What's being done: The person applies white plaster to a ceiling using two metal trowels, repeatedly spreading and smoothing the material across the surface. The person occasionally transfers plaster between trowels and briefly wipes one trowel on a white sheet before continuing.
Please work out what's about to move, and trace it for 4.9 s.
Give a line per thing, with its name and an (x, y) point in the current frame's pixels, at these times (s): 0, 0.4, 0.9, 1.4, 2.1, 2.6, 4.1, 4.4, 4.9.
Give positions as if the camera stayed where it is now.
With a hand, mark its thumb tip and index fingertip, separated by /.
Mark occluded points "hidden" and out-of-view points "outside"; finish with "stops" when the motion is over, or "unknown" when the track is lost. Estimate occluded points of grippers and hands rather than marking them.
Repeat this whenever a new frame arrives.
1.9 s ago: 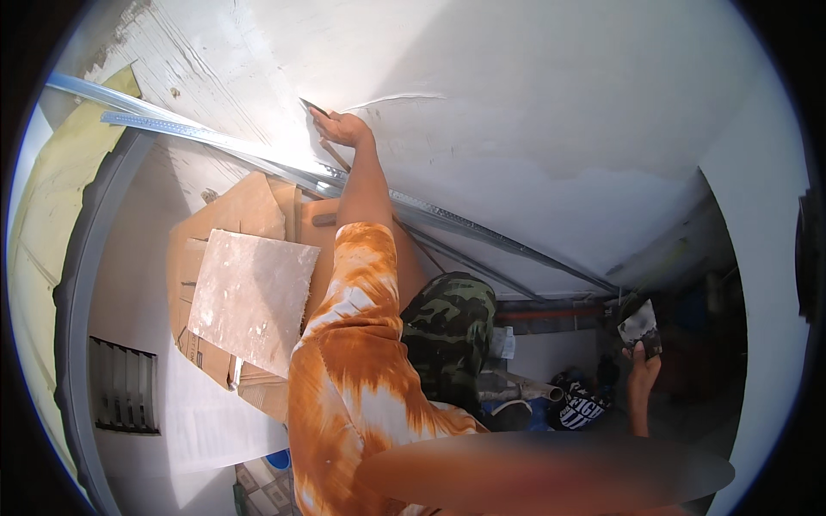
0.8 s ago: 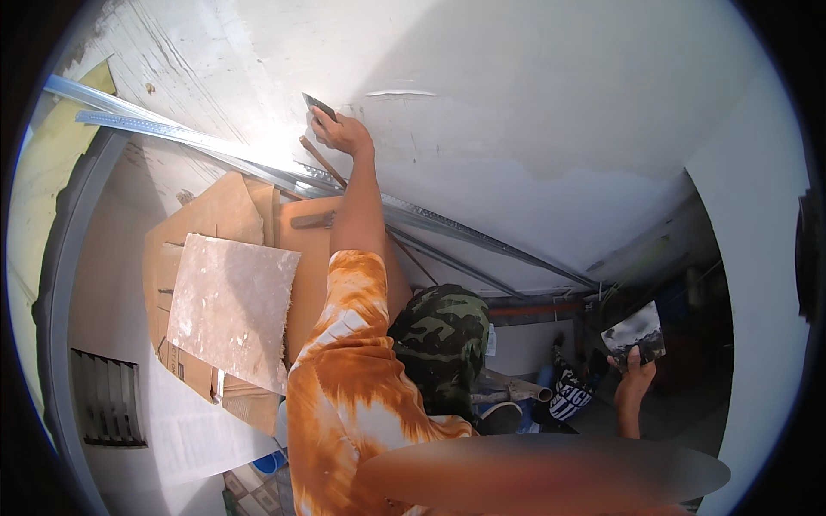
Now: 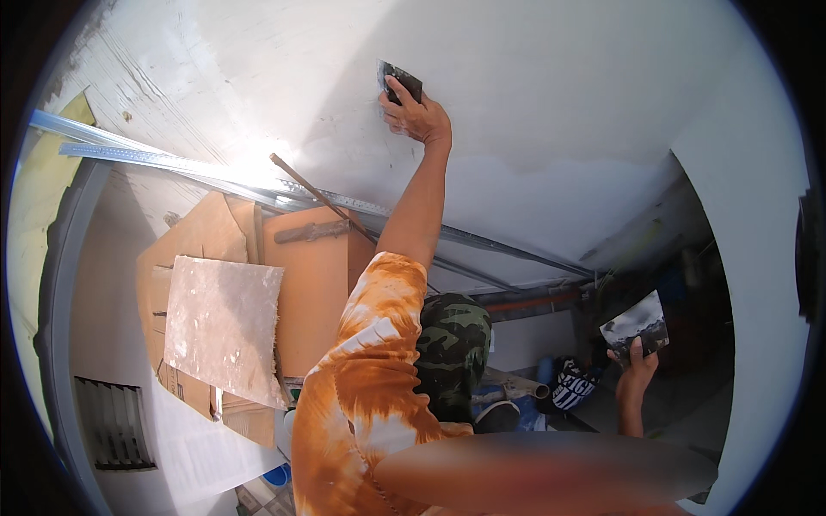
flat metal plaster trowel: (400, 84) (532, 133) (512, 213) (280, 139) (190, 70) (188, 71) (171, 82) (171, 80) (421, 231)
flat metal plaster trowel: (635, 328) (625, 311) (581, 213) (454, 196) (292, 101) (279, 130) (500, 126) (525, 203) (477, 227)
left hand: (418, 96)/(387, 77) (516, 136)/(530, 140) (497, 230)/(515, 202) (244, 137)/(272, 113) (163, 77)/(170, 69) (164, 79)/(172, 71) (155, 88)/(164, 76) (158, 84)/(169, 74) (414, 254)/(431, 215)
right hand: (640, 338)/(636, 328) (643, 313)/(633, 303) (606, 203)/(584, 187) (478, 206)/(448, 183) (304, 116)/(285, 113) (290, 148)/(274, 142) (506, 136)/(492, 121) (524, 209)/(529, 197) (489, 217)/(484, 211)

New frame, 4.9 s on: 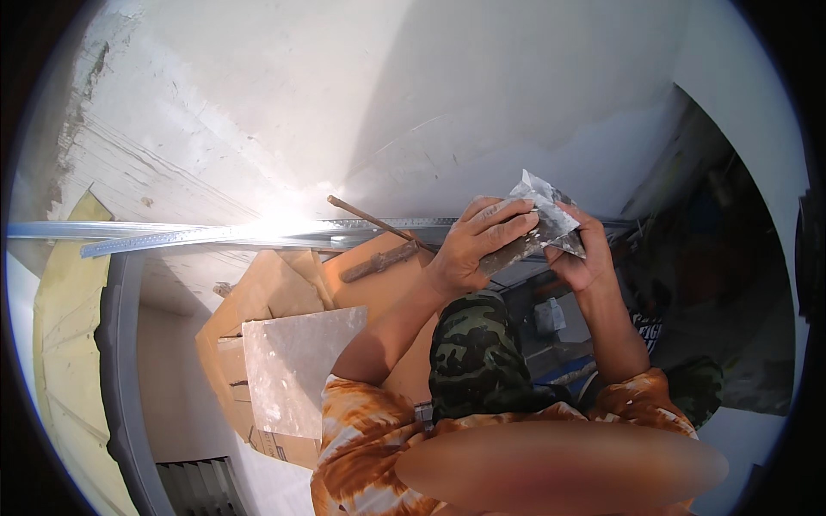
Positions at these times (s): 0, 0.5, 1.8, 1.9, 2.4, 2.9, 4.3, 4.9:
flat metal plaster trowel: (516, 232) (468, 227) (222, 151) (219, 151) (214, 148) (191, 141) (184, 147) (195, 140)
flat metal plaster trowel: (552, 214) (511, 223) (335, 179) (354, 173) (480, 140) (363, 162) (516, 102) (350, 182)
left hand: (514, 255)/(523, 215) (437, 206)/(459, 200) (170, 141)/(173, 129) (170, 142)/(172, 130) (172, 146)/(178, 135) (169, 149)/(177, 141) (167, 152)/(171, 144) (171, 148)/(177, 140)
right hand: (561, 201)/(555, 197) (517, 242)/(507, 212) (366, 191)/(353, 186) (379, 187)/(365, 182) (490, 151)/(468, 145) (377, 182)/(361, 174) (523, 112)/(503, 106) (362, 203)/(352, 196)

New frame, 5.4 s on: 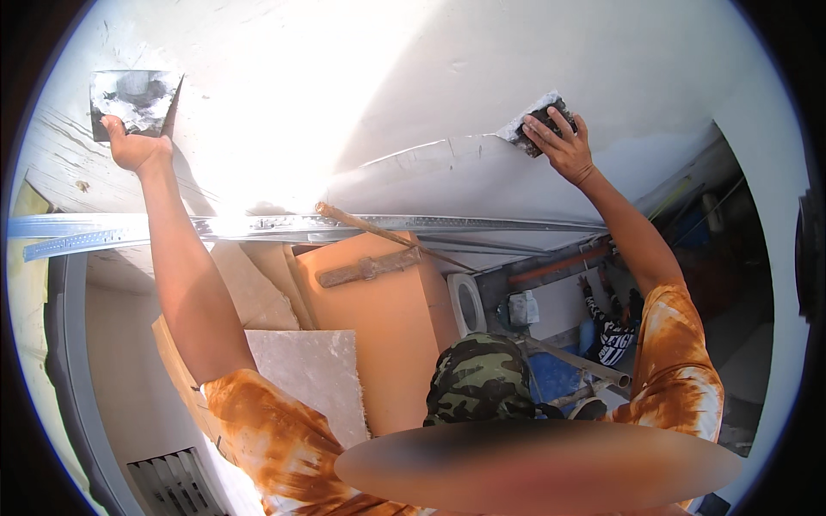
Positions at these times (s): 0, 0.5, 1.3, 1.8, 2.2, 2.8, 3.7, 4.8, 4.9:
flat metal plaster trowel: (134, 103) (141, 111) (453, 275) (526, 295) (210, 125) hidden (153, 104) (131, 82) (132, 85)
flat metal plaster trowel: (538, 124) (603, 214) (517, 257) (563, 289) (606, 222) (370, 163) (527, 162) (558, 166) (546, 168)
left hand: (105, 117)/(115, 101) (113, 115)/(119, 101) (431, 271)/(450, 246) (518, 291)/(531, 268) (161, 154)/(188, 131) (102, 74)/(131, 50) (103, 88)/(112, 74) (102, 89)/(110, 74) (99, 92)/(107, 78)
right hand: (547, 137)/(527, 126) (610, 225)/(606, 211) (531, 283)/(512, 264) (580, 267)/(564, 259) (633, 214)/(604, 202) (393, 195)/(376, 185) (530, 174)/(510, 163) (566, 171)/(549, 160) (553, 177)/(536, 167)

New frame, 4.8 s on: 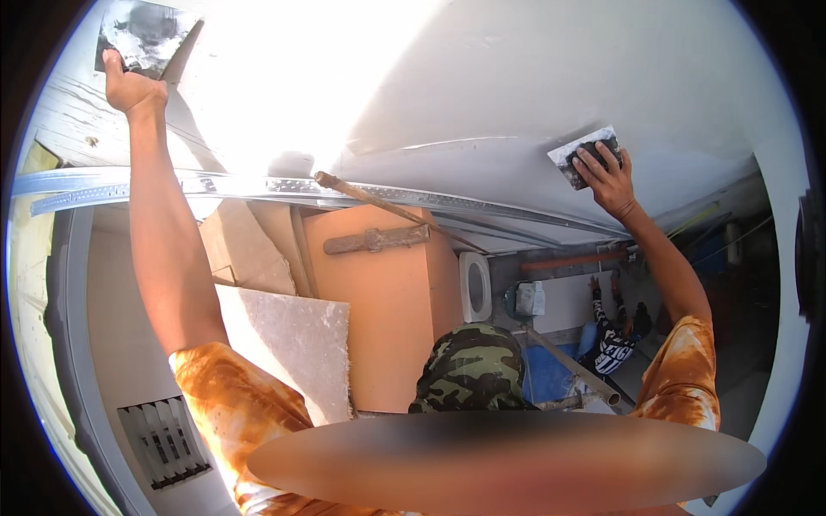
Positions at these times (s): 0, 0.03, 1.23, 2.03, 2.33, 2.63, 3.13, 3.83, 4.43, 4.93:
flat metal plaster trowel: (145, 37) (145, 40) (146, 40) (502, 196) (568, 276) (109, 54) (113, 62) (112, 63) (114, 61) (116, 56)
flat metal plaster trowel: (586, 157) (572, 158) (600, 200) (599, 256) (639, 280) (608, 186) (551, 141) (609, 115) (612, 116) (538, 134)
left hand: (114, 47)/(123, 31) (111, 50)/(120, 35) (114, 53)/(124, 45) (457, 194)/(492, 172) (517, 284)/(552, 268) (83, 84)/(102, 57) (94, 78)/(103, 64) stops
right hand: (593, 165)/(577, 150) (578, 168)/(563, 154) (605, 217)/(606, 197) (608, 275)/(601, 245) (660, 275)/(645, 258) (614, 185)/(608, 179) (547, 157)/(556, 147) (584, 120)/(599, 115) (591, 123)/(608, 115) (529, 151)/(541, 135)

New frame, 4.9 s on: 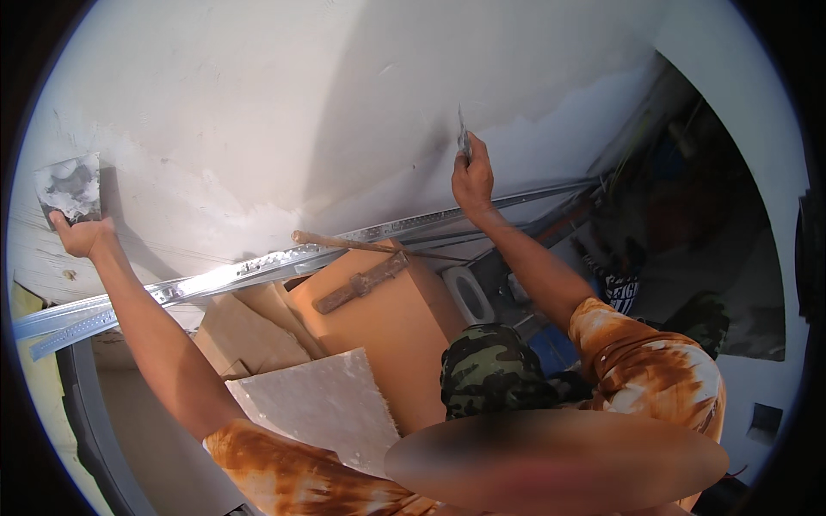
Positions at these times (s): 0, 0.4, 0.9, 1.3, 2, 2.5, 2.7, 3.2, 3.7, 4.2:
flat metal plaster trowel: (70, 190) (69, 188) (69, 189) (69, 187) (398, 161) (415, 257) (356, 216) (114, 145) hidden hidden
flat metal plaster trowel: (463, 137) (454, 119) (521, 125) (397, 171) (640, 196) (545, 192) (498, 233) (437, 187) (336, 212) (385, 178)
left hand: (56, 211)/(56, 195) (56, 208)/(57, 198) (56, 210)/(57, 198) (53, 218)/(58, 204) (306, 159)/(333, 124) (367, 228)/(392, 208) (297, 192)/(324, 200) (56, 136)/(66, 118) (44, 141)/(54, 118) unknown
right hand: (462, 155)/(466, 136) (446, 147)/(459, 119) (509, 138)/(515, 125) (400, 194)/(403, 166) (649, 229)/(649, 175) (563, 202)/(535, 194) (525, 237)/(491, 243) (457, 177)/(445, 173) (350, 207)/(336, 210) (399, 171)/(382, 174)

